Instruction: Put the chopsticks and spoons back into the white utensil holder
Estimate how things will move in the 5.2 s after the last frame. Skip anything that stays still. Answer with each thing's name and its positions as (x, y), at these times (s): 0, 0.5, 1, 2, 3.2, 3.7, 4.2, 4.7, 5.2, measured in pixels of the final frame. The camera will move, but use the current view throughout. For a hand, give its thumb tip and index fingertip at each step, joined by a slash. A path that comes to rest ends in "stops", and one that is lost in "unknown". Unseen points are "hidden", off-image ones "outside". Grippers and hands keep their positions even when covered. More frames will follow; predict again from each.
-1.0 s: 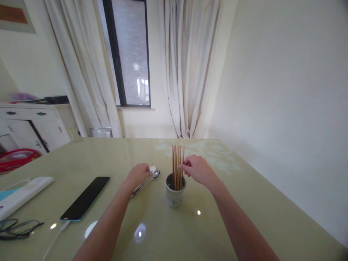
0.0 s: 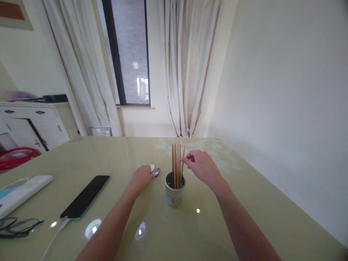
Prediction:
white utensil holder: (175, 193) (175, 193) (175, 193) (175, 193) (175, 193) (175, 193) (175, 193) (179, 187) (210, 172)
white ceramic soup spoon: (152, 167) hidden hidden (178, 161) (226, 175) stops
metal spoon: (154, 174) (168, 163) (177, 163) (214, 157) stops
metal spoon: (149, 182) (149, 182) (149, 182) (149, 182) (174, 159) (179, 171) (226, 164) stops
left hand: (151, 174)/(150, 175) (172, 156)/(169, 160) (152, 163)/(153, 162) (170, 151)/(168, 152) (172, 153)/(168, 153) (174, 177)/(170, 170) (171, 189)/(164, 171) (172, 194)/(170, 183) (164, 178)/(160, 186)
right hand: (181, 158)/(186, 165) (176, 150)/(175, 146) (174, 155)/(172, 157) (182, 149)/(179, 150) (185, 149)/(181, 151) (179, 163)/(179, 169) (180, 167)/(185, 165) (172, 189)/(180, 175) (204, 171)/(210, 164)

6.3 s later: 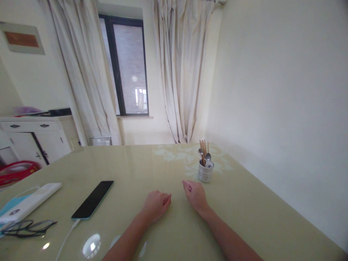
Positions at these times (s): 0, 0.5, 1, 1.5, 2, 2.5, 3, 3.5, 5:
white utensil holder: (205, 173) (206, 172) (202, 173) (199, 174) (178, 178) (158, 183) (161, 189) (161, 191) (160, 191)
black smartphone: (94, 199) (94, 199) (94, 199) (78, 202) (71, 202) stops
bunch of wooden chopsticks: (204, 153) (204, 153) (204, 153) (204, 153) (204, 153) (204, 153) (204, 153) (163, 163) (155, 146)
left hand: (170, 195)/(165, 208) (163, 187)/(160, 198) (143, 186)/(140, 187) (116, 185)/(107, 188) (159, 184)/(157, 176) (162, 186)/(159, 175) (166, 195)/(162, 178) (167, 155)/(167, 153) (152, 125)/(152, 123)
right hand: (184, 181)/(191, 192) (199, 171)/(213, 165) (198, 173)/(205, 168) (194, 175)/(201, 170) (174, 181)/(181, 174) (157, 191)/(160, 177) (174, 187)/(167, 176) (160, 195)/(159, 176) (162, 193)/(158, 178)

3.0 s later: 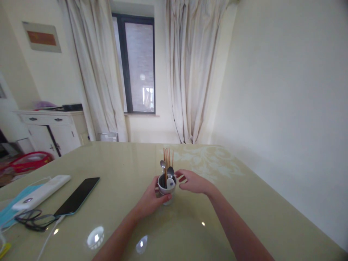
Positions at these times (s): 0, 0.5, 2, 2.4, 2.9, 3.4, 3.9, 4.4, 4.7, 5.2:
metal spoon: (163, 167) (163, 167) (163, 167) (163, 167) (163, 167) (163, 167) (163, 167) (163, 167) (161, 164) (137, 178)
metal spoon: (171, 173) (171, 173) (171, 173) (171, 173) (171, 173) (171, 173) (171, 173) (171, 173) (171, 173) (166, 166)
bunch of wooden chopsticks: (167, 165) (169, 165) (162, 146) (135, 159) (138, 194) (140, 193) (149, 185) (146, 189) stops
left hand: (172, 197)/(167, 179) (174, 156)/(174, 153) (161, 124)/(161, 121) (132, 139)/(131, 138) (150, 172)/(144, 173) (144, 189)/(142, 175) (154, 207)/(157, 191) (161, 166)/(160, 169) (160, 154)/(158, 157) (145, 166)/(140, 170)
right hand: (180, 189)/(173, 178) (166, 197)/(165, 177) (167, 195)/(164, 179) (167, 195)/(163, 180) (167, 196)/(164, 179) (165, 196)/(163, 180) (165, 195)/(165, 180) (166, 195)/(162, 179) (166, 195)/(164, 180) (165, 168)/(169, 162)

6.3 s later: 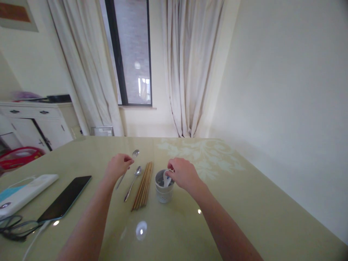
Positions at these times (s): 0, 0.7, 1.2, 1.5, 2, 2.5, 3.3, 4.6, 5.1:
white utensil holder: (164, 189) (164, 189) (164, 189) (164, 189) (163, 188) (164, 186) (185, 191) (188, 194) (188, 194)
white ceramic soup spoon: (167, 178) (166, 162) (157, 159) (143, 171) (139, 176) (140, 176) (161, 176) hidden hidden
metal spoon: (127, 167) (126, 184) (126, 191) hidden hidden hidden hidden hidden hidden
bunch of wooden chopsticks: (144, 186) (144, 186) (144, 186) (144, 186) (144, 186) (144, 186) (168, 183) (159, 196) (159, 196)
wooden chopstick: hidden hidden hidden hidden hidden hidden hidden (182, 156) (199, 159)
left hand: (134, 160)/(132, 163) (137, 164)/(136, 166) (160, 158)/(158, 160) (142, 168)/(141, 169) (138, 171)/(137, 172) (146, 179)/(141, 168) (167, 189)/(165, 177) (182, 159)/(178, 161) (167, 171)/(167, 173)
right hand: (167, 171)/(169, 170) (174, 156)/(175, 157) (168, 156)/(171, 153) (162, 172)/(165, 164) (154, 186)/(161, 172) (156, 184)/(163, 171) (180, 193)/(180, 174) (185, 156)/(182, 157) (198, 150)/(199, 156)

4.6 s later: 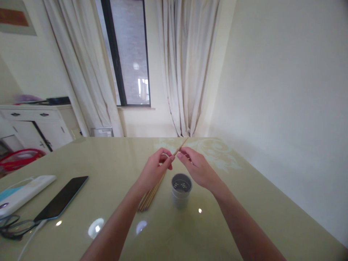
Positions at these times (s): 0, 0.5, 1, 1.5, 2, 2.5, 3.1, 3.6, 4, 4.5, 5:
wooden chopstick: (174, 155) (190, 158) (181, 167) (183, 169) (183, 169) (183, 169) hidden hidden hidden hidden hidden
wooden chopstick: hidden hidden hidden (168, 157) (194, 156) (187, 168) (185, 169) hidden hidden hidden hidden
wooden chopstick: hidden hidden hidden hidden hidden hidden (166, 161) (184, 163) (190, 168) (188, 169) hidden
wooden chopstick: hidden hidden hidden hidden hidden hidden hidden hidden hidden (163, 176) (183, 158)
left hand: (175, 158)/(172, 160) (163, 170)/(163, 173) (163, 178)/(161, 181) (170, 158)/(167, 162) (168, 166)/(168, 169) (162, 176)/(161, 177) (168, 161)/(168, 163) (174, 158)/(175, 164) (158, 174)/(159, 176) (160, 175)/(160, 178) (180, 160)/(178, 163)
right hand: (177, 156)/(176, 156) (190, 149)/(192, 155) (181, 158)/(183, 170) (184, 152)/(187, 163) (194, 144)/(195, 152) (185, 161)/(188, 171) (186, 150)/(188, 160) (195, 143)/(194, 147) (192, 152)/(192, 158) (191, 153)/(193, 164) (187, 148)/(185, 150)

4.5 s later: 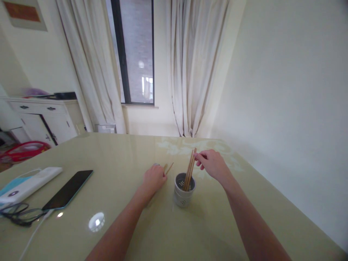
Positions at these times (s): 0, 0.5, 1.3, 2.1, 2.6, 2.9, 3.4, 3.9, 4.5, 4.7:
wooden chopstick: (165, 174) (188, 157) (198, 164) (193, 167) hidden hidden hidden hidden hidden hidden
wooden chopstick: hidden hidden hidden (162, 173) (183, 161) (183, 162) (189, 165) (188, 167) hidden hidden
wooden chopstick: hidden hidden hidden hidden hidden hidden (163, 172) (165, 171) (181, 167) (203, 154)
left hand: (163, 173)/(163, 176) (185, 159)/(182, 162) (160, 173)/(161, 174) (166, 165)/(164, 169) (186, 159)/(182, 160) (183, 156)/(182, 160) (162, 173)/(163, 172) (165, 170)/(164, 172) (181, 156)/(180, 158) (161, 164)/(162, 164)
right hand: (195, 153)/(197, 164) (193, 147)/(190, 149) (200, 150)/(202, 159) (192, 160)/(194, 170) (192, 148)/(190, 153) (194, 147)/(192, 149) (188, 152)/(187, 157) (184, 155)/(185, 164) (197, 145)/(193, 150) (216, 136)/(212, 141)

